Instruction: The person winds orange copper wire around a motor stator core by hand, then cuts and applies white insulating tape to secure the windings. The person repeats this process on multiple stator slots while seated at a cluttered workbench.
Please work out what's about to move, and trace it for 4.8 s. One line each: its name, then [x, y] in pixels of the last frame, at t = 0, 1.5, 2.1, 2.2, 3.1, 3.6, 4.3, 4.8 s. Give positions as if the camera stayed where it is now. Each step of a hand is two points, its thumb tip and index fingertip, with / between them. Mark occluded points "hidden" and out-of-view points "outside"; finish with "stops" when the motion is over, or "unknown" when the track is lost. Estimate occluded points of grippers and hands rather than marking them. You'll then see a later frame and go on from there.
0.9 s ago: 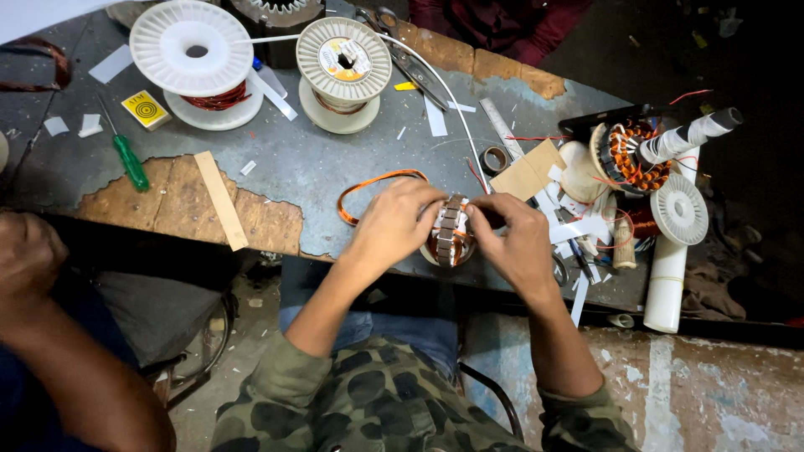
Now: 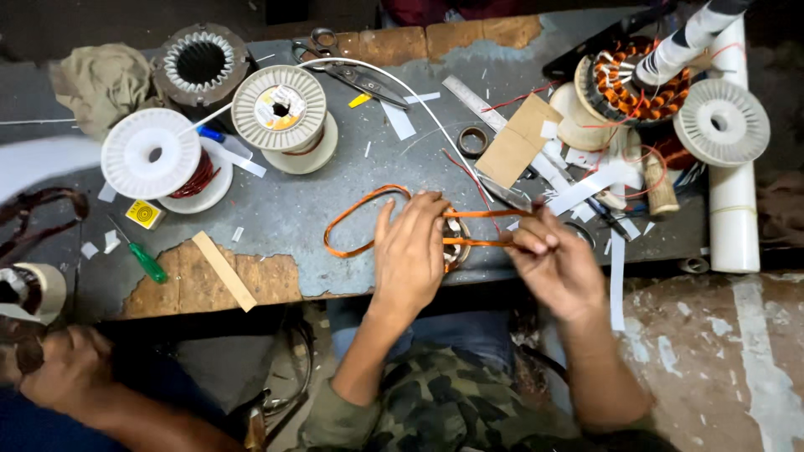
small stator core with white slot insulation: [451, 239] [426, 238] [445, 240] [447, 235] [417, 228] [414, 228] stops
orange copper wire coil: [487, 229] [472, 222] [482, 223] [484, 218] [466, 209] [463, 211] stops
left hand: [438, 221]/[442, 201] [449, 275]/[413, 191] [444, 242]/[434, 197] [442, 243]/[433, 199] [371, 228]/[368, 212] [392, 226]/[392, 213] [399, 229]/[399, 215] [394, 231]/[391, 217]
right hand: [541, 218]/[531, 206] [531, 196]/[522, 194] [546, 190]/[534, 187] [548, 190]/[534, 186] [540, 178]/[532, 176] [522, 185]/[516, 180] [522, 192]/[516, 187] [527, 191]/[520, 182]

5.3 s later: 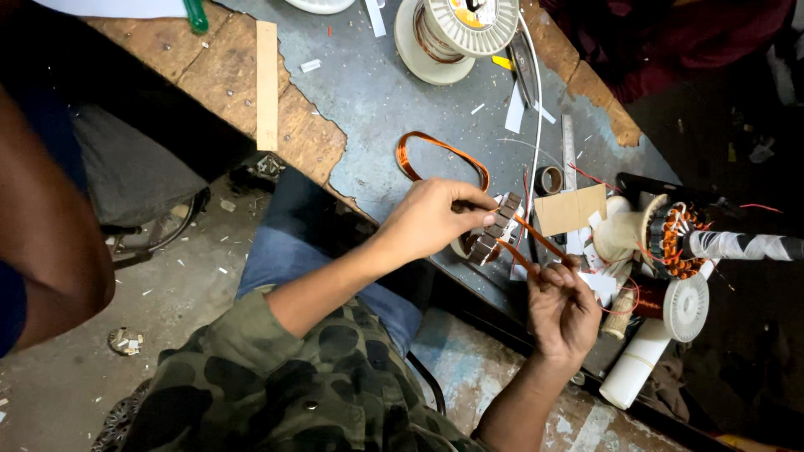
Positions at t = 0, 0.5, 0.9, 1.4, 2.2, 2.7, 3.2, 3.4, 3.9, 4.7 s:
small stator core with white slot insulation: [496, 229] [500, 224] [502, 224] [519, 224] [515, 231] [535, 253] [512, 247] [503, 240] [502, 247] [527, 261]
orange copper wire coil: [529, 247] [535, 243] [526, 235] [527, 228] [520, 237] [530, 249] [522, 246] [521, 239] [517, 253] [561, 256]
left hand: [487, 219]/[488, 204] [488, 217]/[500, 200] [469, 220]/[502, 198] [484, 230]/[517, 192] [477, 230]/[514, 197] [536, 273]/[572, 223] [520, 256]/[555, 217] [500, 241]/[529, 213] [496, 252]/[535, 233] [523, 257]/[563, 229]
right hand: [577, 274]/[578, 265] [588, 273]/[583, 260] [566, 242]/[561, 234] [571, 237]/[566, 231] [567, 240]/[563, 234] [568, 246]/[563, 240] [583, 260]/[578, 255] [578, 264]/[574, 261] [554, 305]/[554, 276] [550, 294]/[544, 254]

